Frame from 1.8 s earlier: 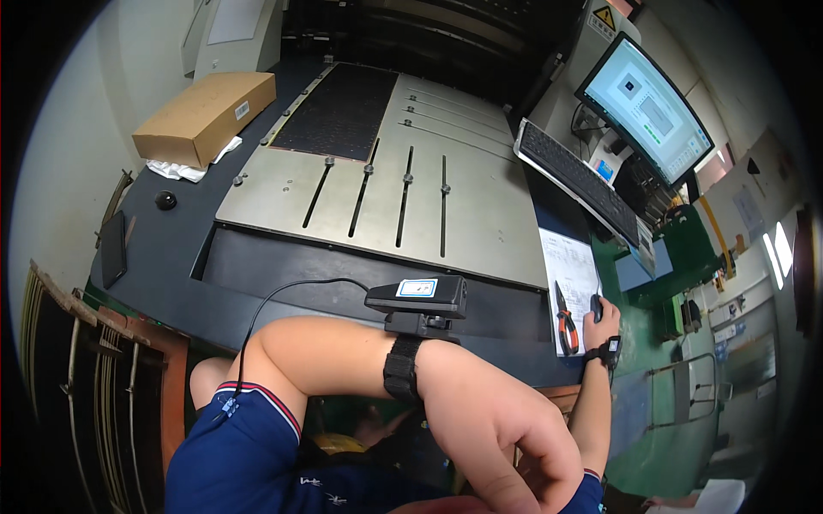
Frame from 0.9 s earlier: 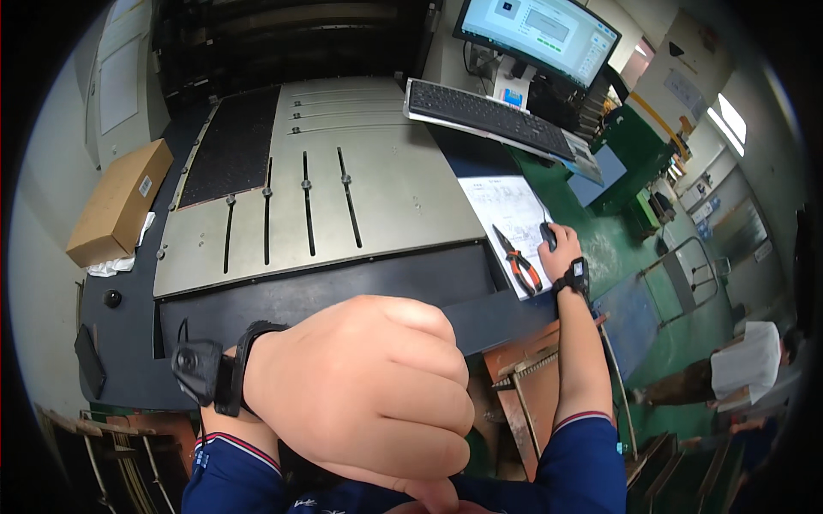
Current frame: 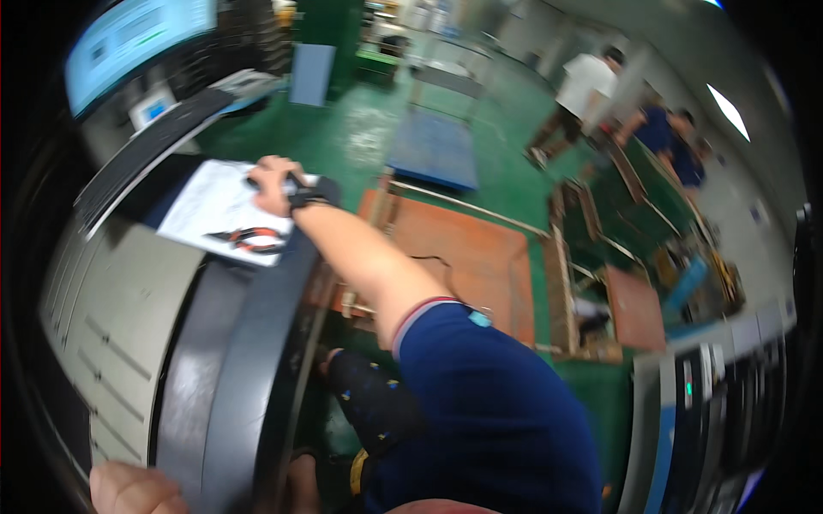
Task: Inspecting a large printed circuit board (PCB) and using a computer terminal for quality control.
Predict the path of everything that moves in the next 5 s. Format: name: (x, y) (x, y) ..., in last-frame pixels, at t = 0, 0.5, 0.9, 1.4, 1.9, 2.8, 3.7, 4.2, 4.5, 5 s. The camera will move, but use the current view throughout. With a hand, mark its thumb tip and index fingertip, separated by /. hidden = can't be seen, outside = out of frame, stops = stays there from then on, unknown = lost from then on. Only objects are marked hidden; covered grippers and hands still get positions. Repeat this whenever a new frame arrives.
black computer mouse: (261, 180) (274, 174) (282, 171) (280, 171) (281, 171) (281, 172) hidden hidden (282, 170) (282, 170)
left hand: outside/(177, 505) (152, 427)/(154, 406) (205, 507)/(193, 490) outside outside outside outside outside outside outside
right hand: (263, 193)/(255, 176) (272, 190)/(266, 172) (286, 183)/(274, 172) (285, 181)/(276, 163) stops

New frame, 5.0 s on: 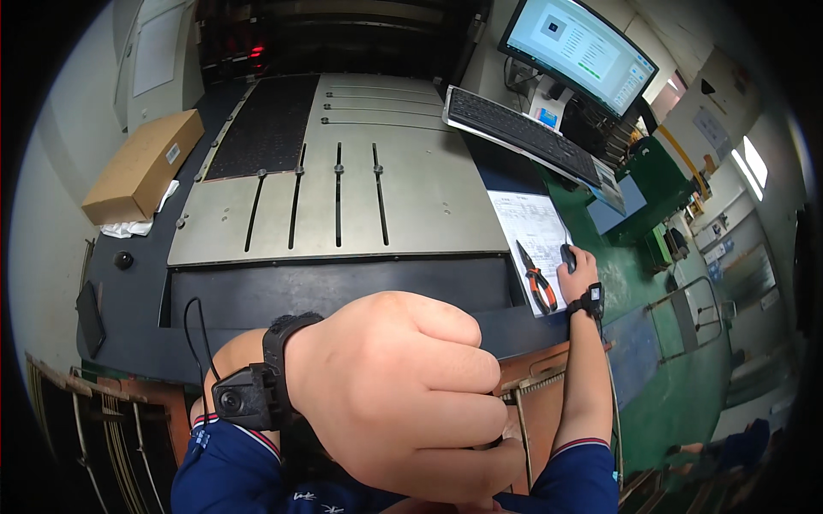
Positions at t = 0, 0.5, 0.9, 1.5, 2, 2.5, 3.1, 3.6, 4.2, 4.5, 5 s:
black computer mouse: (568, 257) (571, 258) (570, 256) (569, 257) (571, 258) (570, 259) (566, 259) (566, 251) (565, 253) (553, 241) (562, 256)
left hand: (493, 454)/(510, 443) (502, 465)/(512, 443) (505, 397)/(495, 347) (318, 166)/(309, 162) (316, 166)/(308, 160) (309, 165)/(304, 159) (299, 162)/(296, 156) (276, 153)/(277, 145) (551, 326)/(587, 335) (564, 441)/(580, 408) (571, 493)/(582, 426)
right hand: (566, 265)/(572, 248) (567, 266)/(573, 249) (569, 265)/(576, 248) (568, 265)/(574, 247) (568, 265)/(574, 248) (566, 266)/(572, 249) (561, 266)/(568, 249) (555, 259)/(562, 245) (555, 264)/(562, 248) (549, 254)/(551, 238) (559, 265)/(567, 248)

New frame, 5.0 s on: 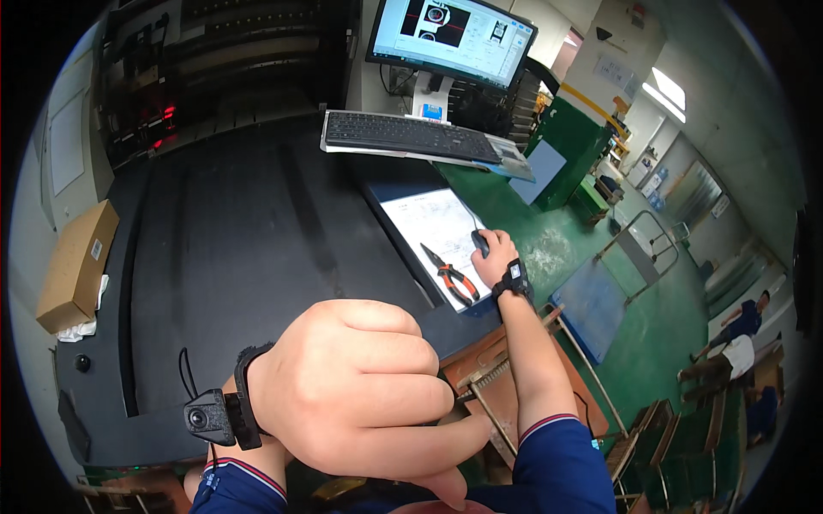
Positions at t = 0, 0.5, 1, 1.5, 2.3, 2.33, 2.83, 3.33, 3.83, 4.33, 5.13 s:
left hand: (462, 495)/(463, 425) (478, 508)/(481, 435) (473, 508)/(473, 436) (471, 503)/(465, 435) (480, 489)/(461, 437) (479, 490)/(461, 438) (472, 484)/(460, 436) (478, 464)/(473, 440) (444, 442)/(465, 440) (441, 439)/(451, 437) (455, 492)/(442, 445)

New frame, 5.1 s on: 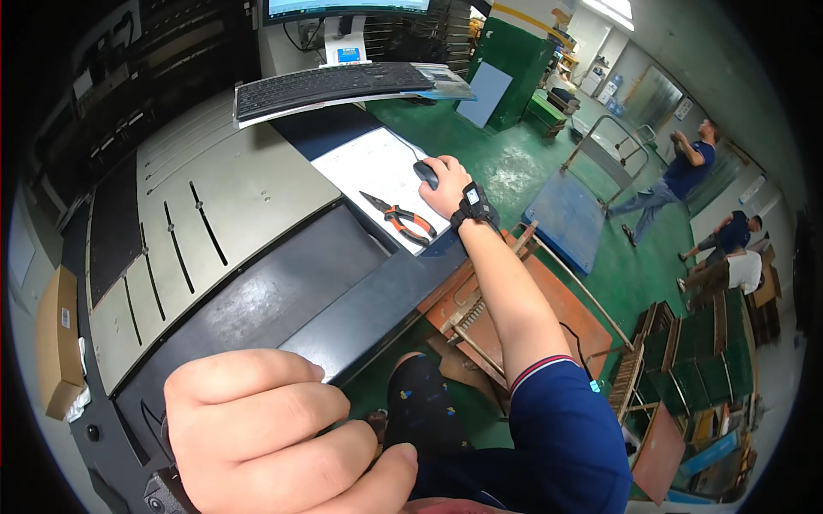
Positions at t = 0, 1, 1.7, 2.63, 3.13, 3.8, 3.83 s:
orange metal slotted rack: (521, 324) (560, 347) (569, 359) (526, 338) (552, 326) (532, 332) (532, 332)
black computer mouse: (426, 173) (449, 177) stops
left hand: (429, 498)/(396, 449) (230, 412)/(266, 414) (463, 363)/(480, 346) (295, 407)/(259, 353) (321, 391)/(283, 328) (361, 465)/(330, 437) outside/(347, 498)
right hand: (425, 185)/(427, 161) (566, 419)/(571, 419) (552, 436)/(554, 428) (596, 328)/(608, 315) (618, 321)/(619, 318) (339, 334)/(324, 306) (330, 338)/(315, 310)

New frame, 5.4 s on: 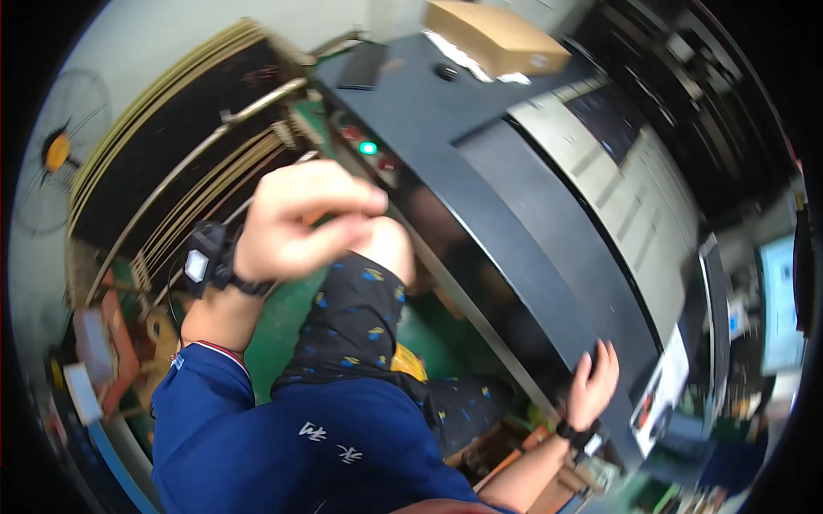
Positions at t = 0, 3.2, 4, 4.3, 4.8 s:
black printed circuit board: (607, 120) (607, 120) (607, 120) (607, 120) (671, 173)
black printed circuit board: hidden (671, 334) (710, 244) (701, 257) (689, 290)
right hand: (588, 358)/(602, 344) (614, 378)/(599, 343) (672, 296)/(649, 281) (660, 280)/(647, 269) (663, 283)/(650, 270)

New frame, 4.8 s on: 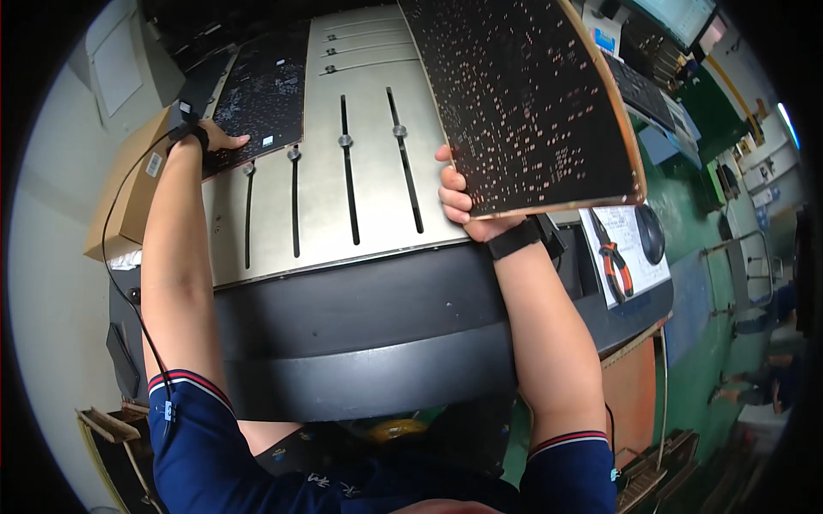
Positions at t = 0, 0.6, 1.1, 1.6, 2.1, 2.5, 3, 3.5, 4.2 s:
black printed circuit board: (261, 93) (286, 95) (276, 96) (261, 91) (146, 229) (157, 209) (137, 232) (132, 237) (142, 236)
black printed circuit board: (521, 103) (510, 104) (479, 103) (467, 100) (312, 104) hidden hidden hidden hidden
left hand: (244, 143)/(209, 132) (227, 125)/(223, 136) (214, 123)/(207, 137) (193, 116)/(200, 119) (147, 219)/(160, 203) (129, 220)/(158, 209) (109, 243)/(126, 239) (105, 250)/(123, 244) (113, 246)/(127, 241)
right hand: (480, 142)/(446, 154) (470, 149)/(444, 157) (457, 135)/(435, 156) (450, 148)/(429, 158) (399, 108)/(397, 126) (315, 120)/(328, 103) (329, 136)/(339, 113) (323, 129)/(334, 108) (318, 128)/(328, 109)

